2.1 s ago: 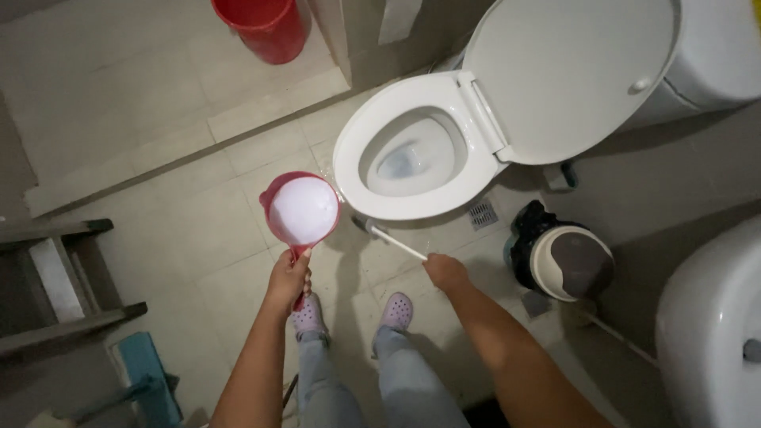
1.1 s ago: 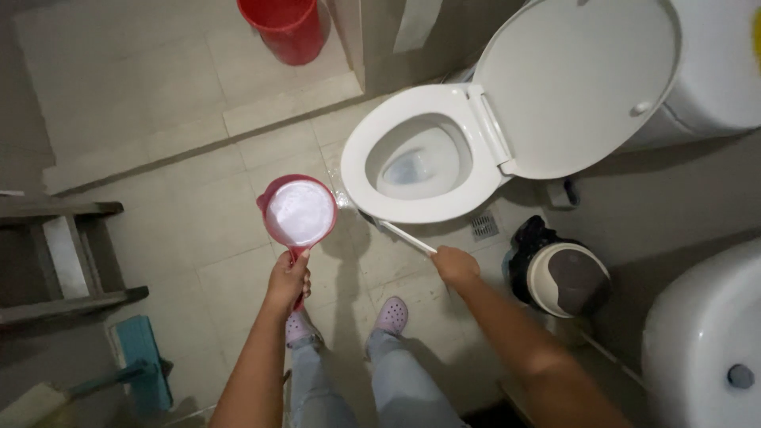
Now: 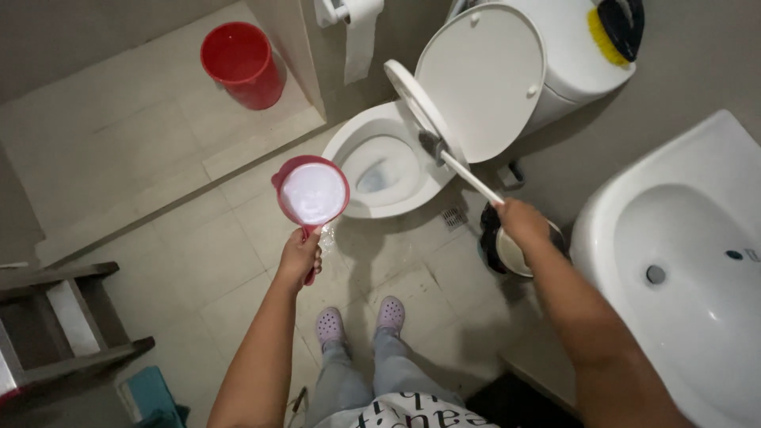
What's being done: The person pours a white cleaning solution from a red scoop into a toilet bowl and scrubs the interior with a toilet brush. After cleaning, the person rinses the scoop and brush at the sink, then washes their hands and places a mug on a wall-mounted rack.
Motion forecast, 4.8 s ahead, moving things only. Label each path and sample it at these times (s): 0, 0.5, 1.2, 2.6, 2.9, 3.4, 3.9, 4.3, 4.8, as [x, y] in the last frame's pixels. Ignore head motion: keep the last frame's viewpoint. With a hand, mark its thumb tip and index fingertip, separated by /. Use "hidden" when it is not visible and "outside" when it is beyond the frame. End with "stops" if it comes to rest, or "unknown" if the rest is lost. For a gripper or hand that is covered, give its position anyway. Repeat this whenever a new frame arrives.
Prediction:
red plastic scoop: [312, 194] [324, 184] [366, 160] [444, 5] outside [401, 30] [376, 82] [383, 85] [397, 103]
white-handled toilet brush: [468, 177] [509, 144] [510, 133] [478, 83] [488, 88] [441, 93] [442, 140] [463, 174] [451, 143]
white toilet seat: [424, 113] [456, 95] [479, 85] stops
left hand: [321, 228]/[315, 239] [330, 220]/[326, 231] [370, 198]/[364, 209] [446, 41]/[432, 53] [452, 26]/[437, 43] [395, 62]/[386, 76] [369, 111]/[363, 120] [375, 116]/[368, 124] [390, 135]/[382, 142]
right hand: [497, 202]/[506, 211] [534, 172]/[539, 179] [532, 170]/[531, 181] [482, 118]/[478, 135] [491, 125]/[486, 138] [449, 114]/[451, 128] [454, 170]/[457, 180] [468, 201]/[469, 210] [459, 168]/[461, 179]

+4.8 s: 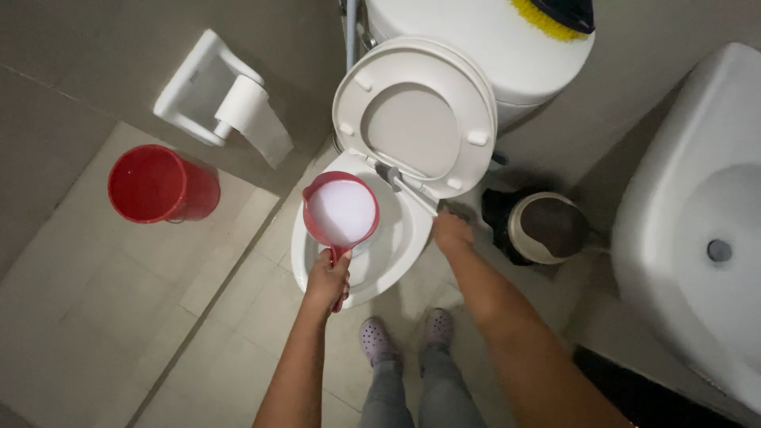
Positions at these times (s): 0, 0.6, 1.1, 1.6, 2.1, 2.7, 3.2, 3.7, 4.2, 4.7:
red plastic scoop: [341, 212] [384, 189] [426, 198] [391, 253] [344, 312] [263, 379] [247, 371] [246, 341] [253, 278] [271, 219]
white-handled toilet brush: [415, 194] [450, 196] [496, 231] [464, 260] [420, 307] [423, 290] [329, 326] [326, 294] [335, 232] [347, 207]
left hand: [350, 252]/[345, 261] [402, 225]/[397, 235] [439, 237]/[435, 243] [402, 298]/[399, 304] [355, 359]/[354, 365] [273, 426]/outside [259, 416]/[260, 420] [262, 377]/[261, 381] [268, 315]/[267, 323] [287, 250]/[283, 253]
right hand: [435, 219]/[442, 226] [470, 220]/[469, 235] [524, 257]/[529, 263] [492, 272]/[498, 272] [440, 323]/[446, 331] [449, 334]/[445, 323] [348, 350]/[355, 357] [347, 312]/[357, 315] [359, 253]/[363, 254] [371, 232]/[371, 229]

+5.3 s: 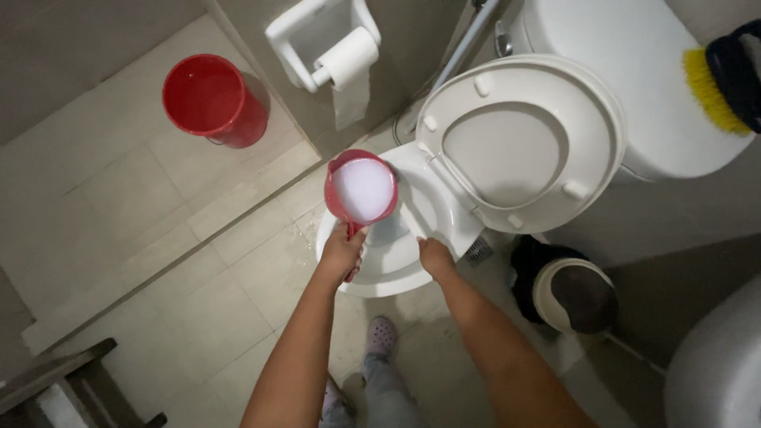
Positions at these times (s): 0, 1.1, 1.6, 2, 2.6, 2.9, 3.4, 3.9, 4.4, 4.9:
red plastic scoop: [361, 190] [273, 290] [276, 311] [291, 315] [333, 313] [370, 304] [431, 279] [469, 254] [475, 246] [483, 243]
white-handled toilet brush: [410, 216] [384, 238] [366, 287] [410, 286] [424, 301] [461, 295] [484, 286] [508, 267] [504, 259] [500, 276]
left hand: [366, 229]/[361, 229] [272, 342]/[273, 343] [275, 361]/[270, 367] [285, 365]/[282, 369] [331, 362]/[325, 366] [365, 351]/[359, 351] [423, 322]/[416, 321] [465, 295]/[456, 294] [471, 285]/[461, 285] [478, 283]/[469, 280]
right hand: [420, 237]/[425, 246] [401, 265]/[409, 267] [387, 313]/[393, 312] [435, 311]/[442, 314] [443, 340]/[448, 331] [461, 323]/[470, 320] [501, 311]/[506, 321] [529, 309]/[534, 306] [525, 304]/[529, 302] [520, 310]/[524, 303]

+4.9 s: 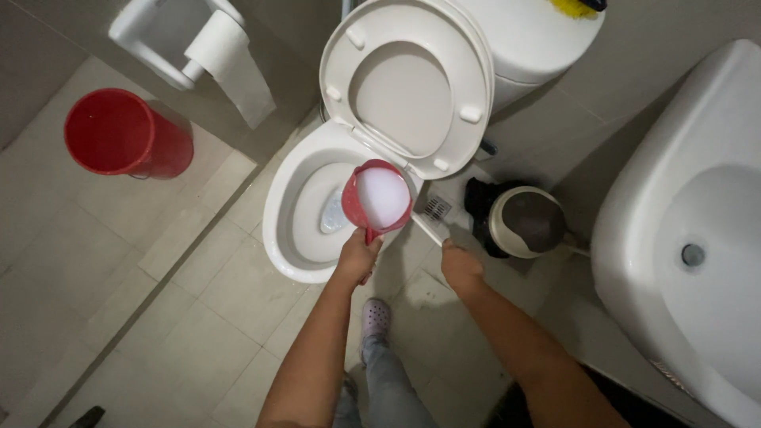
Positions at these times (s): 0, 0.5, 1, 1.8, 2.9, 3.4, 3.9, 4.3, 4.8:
red plastic scoop: [377, 199] [341, 197] [287, 194] [245, 252] [243, 267] [256, 268] [270, 272] [284, 273] [304, 249]
white-handled toilet brush: [428, 228] [399, 192] [351, 176] [321, 249] [350, 203] [350, 263] [339, 268] [386, 236] [374, 231]
left hand: [381, 237]/[375, 237] [352, 234]/[347, 236] [301, 232]/[298, 231] [263, 289]/[261, 297] [258, 310]/[257, 319] [269, 311]/[268, 317] [280, 315]/[280, 318] [291, 315]/[287, 317] [309, 290]/[304, 291]
right hand: [452, 254]/[456, 247] [420, 224]/[422, 222] [370, 202]/[375, 201] [341, 275]/[348, 276] [360, 227]/[365, 227] [376, 269]/[378, 264] [360, 283]/[361, 282] [404, 261]/[412, 253] [391, 247]/[394, 244]

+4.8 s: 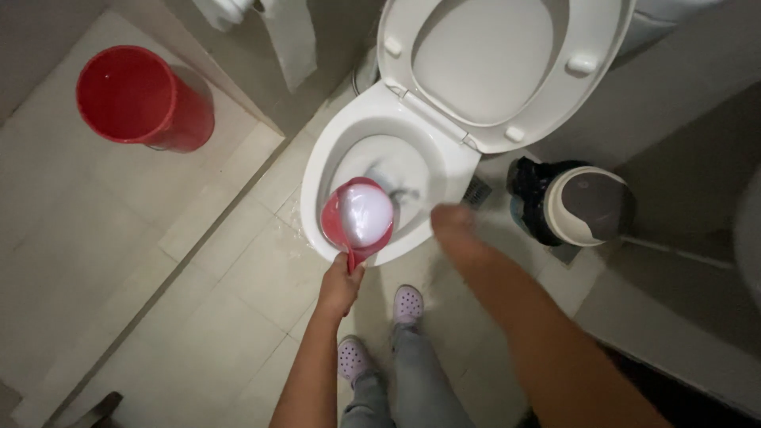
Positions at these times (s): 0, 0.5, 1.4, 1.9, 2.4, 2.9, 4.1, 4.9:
red plastic scoop: [358, 219] [369, 181] [371, 176] [349, 188] [324, 205] [310, 223] [326, 270] [396, 256]
white-handled toilet brush: [422, 206] [420, 171] [410, 189] [418, 174] [367, 240] [378, 193] [431, 238] [455, 256]
left hand: [363, 264]/[355, 264] [375, 224]/[366, 227] [380, 219]/[372, 219] [359, 234]/[352, 234] [334, 251]/[326, 256] [320, 274]/[313, 282] [325, 326]/[320, 324] [398, 302]/[386, 299]
right hand: [440, 225]/[444, 221] [447, 196]/[451, 191] [436, 184]/[439, 188] [433, 193]/[437, 198] [379, 245]/[383, 249] [388, 213]/[389, 215] [452, 267]/[454, 270] [472, 287]/[476, 287]

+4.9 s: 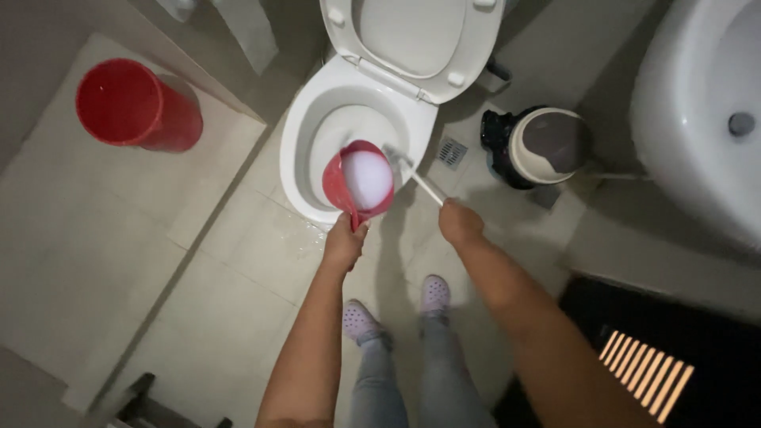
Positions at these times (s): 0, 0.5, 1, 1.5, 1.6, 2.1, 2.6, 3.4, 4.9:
red plastic scoop: [359, 182] [392, 156] [375, 170] [316, 191] [300, 198] [250, 204] [217, 200] [215, 194] [278, 60]
white-handled toilet brush: [424, 184] [441, 178] [455, 156] [381, 220] [384, 213] [351, 201] [343, 195] [319, 185] [353, 93]
left hand: [367, 222]/[358, 223] [409, 195]/[400, 198] [395, 204]/[390, 212] [342, 226]/[341, 233] [329, 230]/[328, 237] [277, 234]/[278, 243] [241, 237]/[241, 244] [232, 233]/[233, 241] [306, 94]/[295, 96]
right hand: [444, 209]/[450, 210] [464, 192]/[469, 193] [482, 178]/[486, 176] [402, 235]/[406, 233] [416, 227]/[416, 223] [388, 213]/[392, 212] [385, 211]/[390, 208] [350, 214]/[356, 213] [373, 113]/[383, 113]

